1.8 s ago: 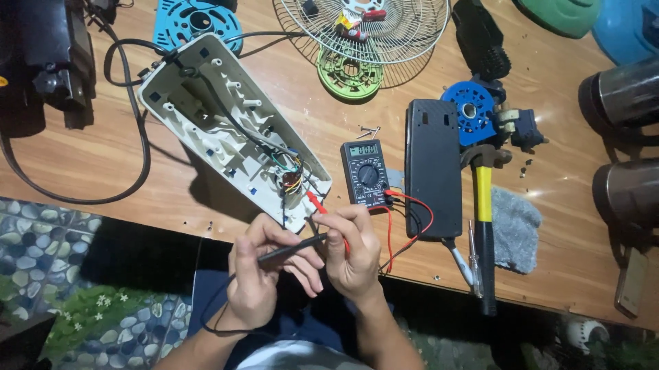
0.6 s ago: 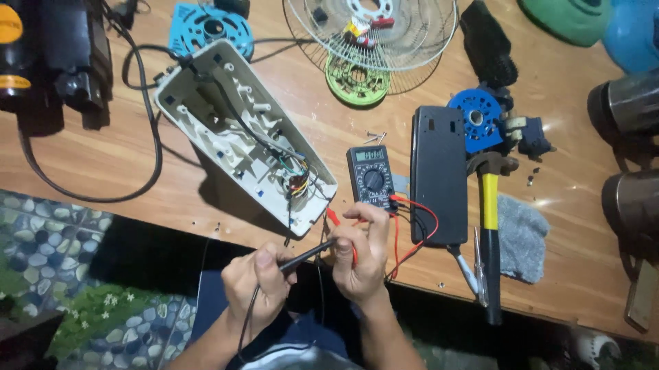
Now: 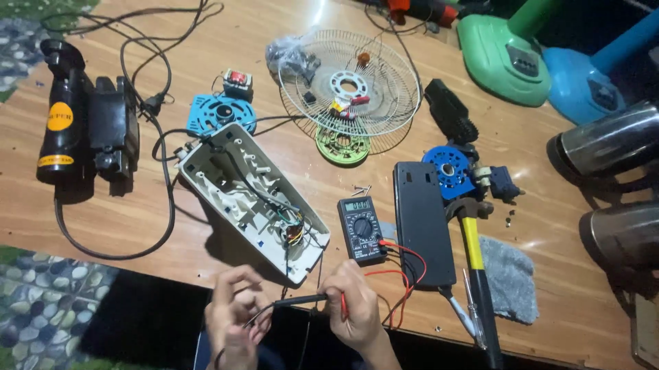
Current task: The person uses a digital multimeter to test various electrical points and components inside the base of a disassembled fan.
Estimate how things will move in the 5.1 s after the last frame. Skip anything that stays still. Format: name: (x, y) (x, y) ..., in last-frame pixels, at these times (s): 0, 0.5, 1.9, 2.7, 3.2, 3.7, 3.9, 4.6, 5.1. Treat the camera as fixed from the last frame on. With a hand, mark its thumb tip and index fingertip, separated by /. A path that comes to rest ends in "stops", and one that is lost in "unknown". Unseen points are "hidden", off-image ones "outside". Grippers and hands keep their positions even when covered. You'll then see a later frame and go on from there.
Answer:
black multimeter probe: (301, 300) (295, 313) (233, 252) (252, 238) (245, 227) (240, 225) (235, 227) (267, 271) (292, 243)
red multimeter probe: (343, 302) (332, 311) (321, 229) (297, 234) (298, 229) (297, 229) (300, 230) (318, 270) (340, 251)
left hand: (239, 309)/(257, 281) (261, 289)/(278, 317) (189, 258)/(213, 268) (237, 226)/(242, 247) (224, 220)/(233, 233) (220, 219)/(234, 232) (202, 229)/(226, 239) (204, 269)/(252, 280) (266, 272)/(247, 247)
right hand: (322, 285)/(319, 293) (311, 294)/(312, 305) (339, 237)/(327, 222) (325, 235)/(303, 223) (324, 235)/(304, 222) (329, 237)/(309, 225) (334, 239)/(313, 229) (288, 263)/(281, 247) (312, 237)/(308, 225)

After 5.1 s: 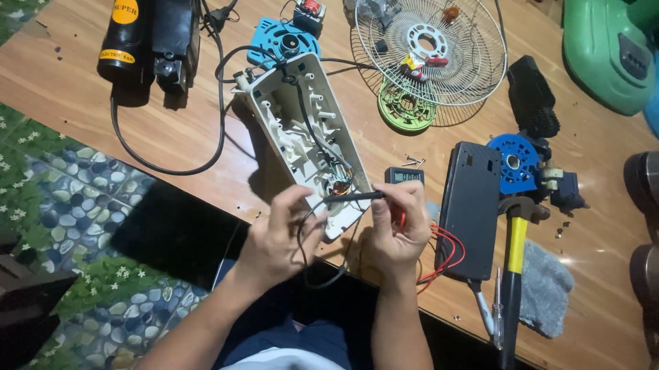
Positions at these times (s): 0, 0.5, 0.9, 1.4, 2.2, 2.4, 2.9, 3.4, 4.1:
black multimeter probe: (352, 197) (334, 194) (325, 188) (304, 210) (295, 190) (297, 189) (299, 183) stops
red multimeter probe: (402, 218) (388, 218) (383, 224) (365, 227) (364, 153) (357, 147) (344, 148) (346, 150) (347, 155)
left hand: (318, 219)/(307, 188) (270, 243)/(298, 227) (282, 215)/(297, 222) (267, 190)/(310, 209) (267, 195)/(302, 189) (277, 185)/(305, 183) (281, 180)/(307, 181) (282, 176)/(309, 178) (284, 175)/(309, 179)
right hand: (375, 196)/(373, 182) (357, 197)/(364, 184) (350, 200)/(356, 190) (333, 215)/(329, 200) (392, 155)/(368, 124) (379, 148)/(362, 118) (362, 149)/(344, 126) (367, 152)/(348, 131) (371, 161)/(351, 143)

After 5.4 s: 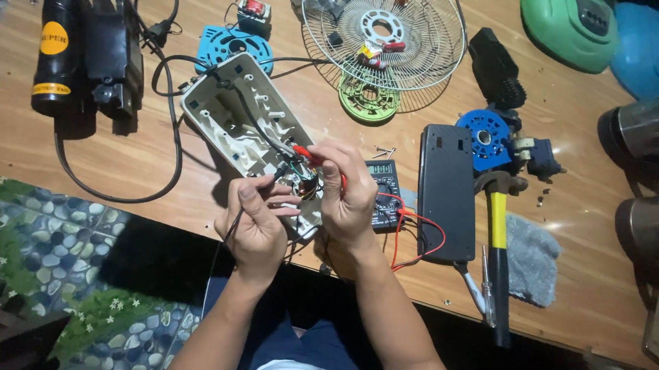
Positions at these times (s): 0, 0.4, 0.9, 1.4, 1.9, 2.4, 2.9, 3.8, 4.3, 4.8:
left hand: (240, 184)/(270, 180) (241, 183)/(271, 180) (239, 178)/(271, 175) (250, 173)/(270, 169) (247, 176)/(268, 173) (236, 180)/(270, 178) (234, 181)/(270, 178) (237, 180)/(271, 176) (250, 178)/(268, 171) (251, 173)/(268, 168)

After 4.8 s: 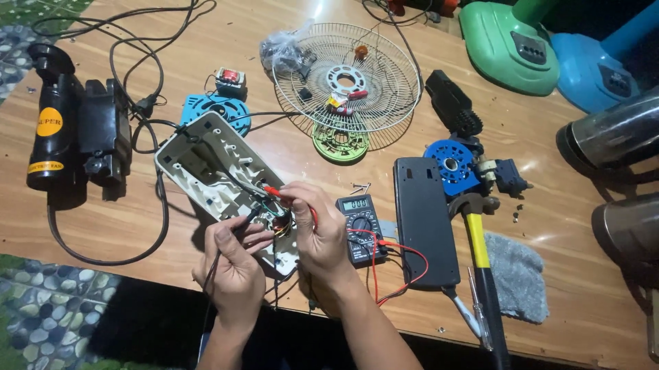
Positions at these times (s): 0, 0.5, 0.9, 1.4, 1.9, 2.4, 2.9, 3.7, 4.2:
black multimeter probe: (241, 228) (243, 227) (238, 233) (237, 244) (231, 256) (230, 249) (225, 268) hidden hidden
red multimeter probe: (280, 195) (280, 194) (292, 195) (302, 234) (304, 243) (308, 237) (296, 256) (258, 317) (254, 303)
left hand: (227, 226)/(244, 219) (228, 225)/(244, 220) (218, 232)/(238, 225) (177, 257)/(220, 233) (164, 260)/(201, 201) (162, 260)/(198, 197) (161, 272)/(209, 221) (267, 272)/(275, 264) (294, 276)/(283, 259)
right hand: (293, 201)/(282, 193) (294, 201)/(282, 194) (309, 202)/(296, 197) (277, 229)/(267, 222) (274, 240)/(269, 245) (277, 235)/(271, 238) (266, 257)/(264, 258) (241, 293)/(227, 279) (247, 288)/(246, 275)

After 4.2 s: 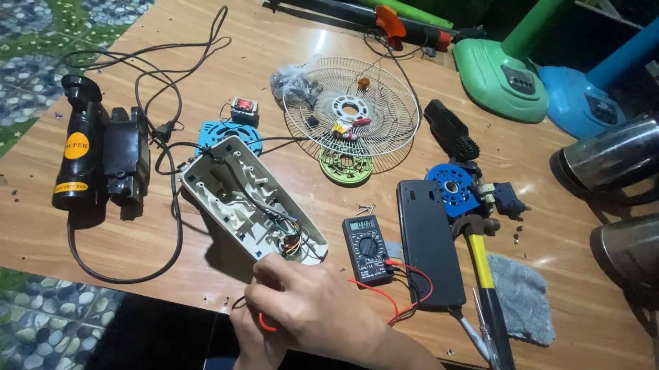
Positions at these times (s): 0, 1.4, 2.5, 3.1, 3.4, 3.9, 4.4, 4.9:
black multimeter probe: hidden (254, 252) (265, 274) (266, 284) (258, 287) (255, 265) (251, 261) (247, 263)
red multimeter probe: (264, 322) (309, 249) (316, 270) (313, 274) (302, 277) (307, 258) (305, 255) (299, 255)
left hand: (297, 301)/(286, 283) (181, 312)/(200, 304) (239, 281)/(234, 320) (244, 296)/(253, 316) (237, 296)/(247, 317) (187, 290)/(215, 259) (206, 326)/(213, 310) (209, 295)/(216, 286)
right hand: (257, 308)/(257, 295) (283, 255)/(276, 246) (312, 278)/(282, 263) (308, 281)/(280, 270) (276, 302)/(273, 274) (275, 265)/(268, 256) (273, 260)/(266, 251) (268, 266)/(260, 252)

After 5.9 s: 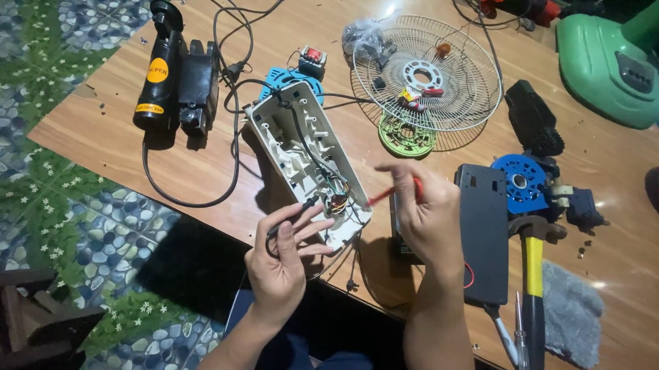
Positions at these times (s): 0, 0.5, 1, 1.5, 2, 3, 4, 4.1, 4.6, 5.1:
black multimeter probe: (297, 215) (303, 210) (299, 208) (307, 193) (312, 194) (309, 197) (307, 201) (308, 201) (309, 199) (310, 197)
red multimeter probe: (383, 195) (352, 177) (355, 171) (354, 171) (356, 169) (352, 171) stops
left hand: (294, 227)/(298, 207) (298, 223)/(305, 206) (284, 215)/(303, 201) (290, 198)/(310, 185) (294, 203)/(310, 189) (292, 206)/(308, 192) (290, 209)/(309, 195) (294, 207)/(312, 191) (296, 206)/(311, 189) (298, 204)/(312, 189)
right hand: (394, 167)/(380, 168) (365, 175)/(362, 167) (377, 167)/(368, 169) (372, 166)/(364, 170) (367, 169)/(362, 165) (365, 171)/(360, 168) stops

